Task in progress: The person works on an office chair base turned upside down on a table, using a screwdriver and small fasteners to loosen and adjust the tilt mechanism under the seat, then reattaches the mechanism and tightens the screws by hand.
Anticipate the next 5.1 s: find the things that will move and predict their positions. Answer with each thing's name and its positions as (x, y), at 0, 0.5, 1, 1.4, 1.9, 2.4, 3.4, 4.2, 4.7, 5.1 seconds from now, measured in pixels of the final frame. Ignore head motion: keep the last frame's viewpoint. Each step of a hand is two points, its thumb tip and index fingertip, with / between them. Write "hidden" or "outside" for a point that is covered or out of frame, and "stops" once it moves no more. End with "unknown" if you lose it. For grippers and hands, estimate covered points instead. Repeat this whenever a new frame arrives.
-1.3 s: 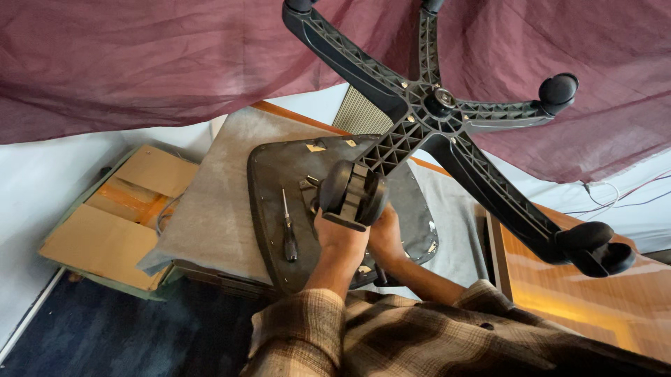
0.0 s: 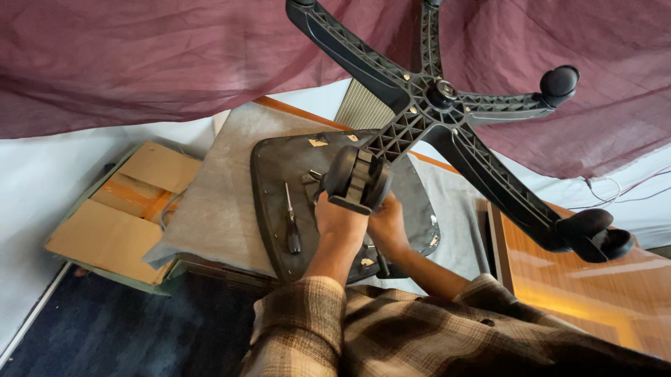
black five-star chair base with casters: (439, 96) (439, 96) (439, 96) (439, 96) (439, 96) (439, 96) (439, 96) (453, 99) (454, 93) (445, 89)
adjustment lever with black handle: (384, 271) (384, 271) (384, 271) (384, 271) (384, 271) (390, 270) (406, 267) (447, 191) (454, 179) (457, 183)
left hand: (365, 188)/(360, 188) (365, 193)/(360, 190) (367, 201)/(364, 194) (372, 206)/(360, 201) (336, 206)/(331, 201) (318, 204)/(308, 196) (368, 207)/(348, 200) (454, 200)/(424, 167) (453, 214)/(440, 201) (482, 164)/(459, 161)
right hand: (350, 206)/(356, 195) (348, 207)/(352, 195) (359, 216)/(360, 201) (359, 210)/(357, 200) (354, 231)/(353, 215) (312, 232)/(310, 220) (347, 229)/(356, 208) (437, 194)/(450, 179) (445, 182)/(452, 169) (446, 184)/(458, 175)

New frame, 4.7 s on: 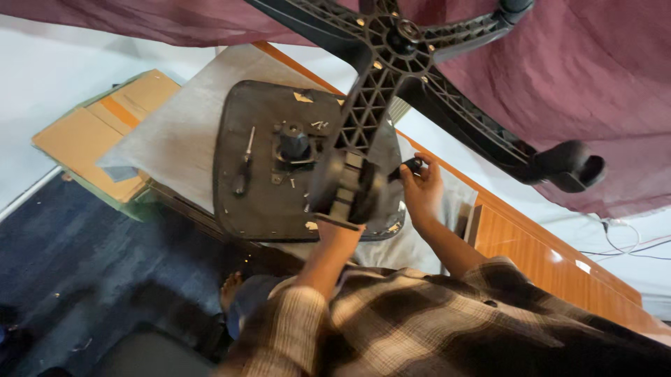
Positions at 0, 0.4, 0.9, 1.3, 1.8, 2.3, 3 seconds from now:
left hand: (376, 190)/(362, 171) (431, 145)/(411, 138) (412, 143)/(405, 142) (417, 153)/(404, 142) (415, 160)/(407, 151) (414, 154)/(408, 147) (411, 162)/(403, 156)
right hand: (404, 168)/(416, 154) (401, 168)/(417, 161) (402, 167)/(418, 163) (397, 168)/(411, 162) (397, 168)/(410, 162) (394, 164)/(406, 156) (395, 172)/(402, 159)

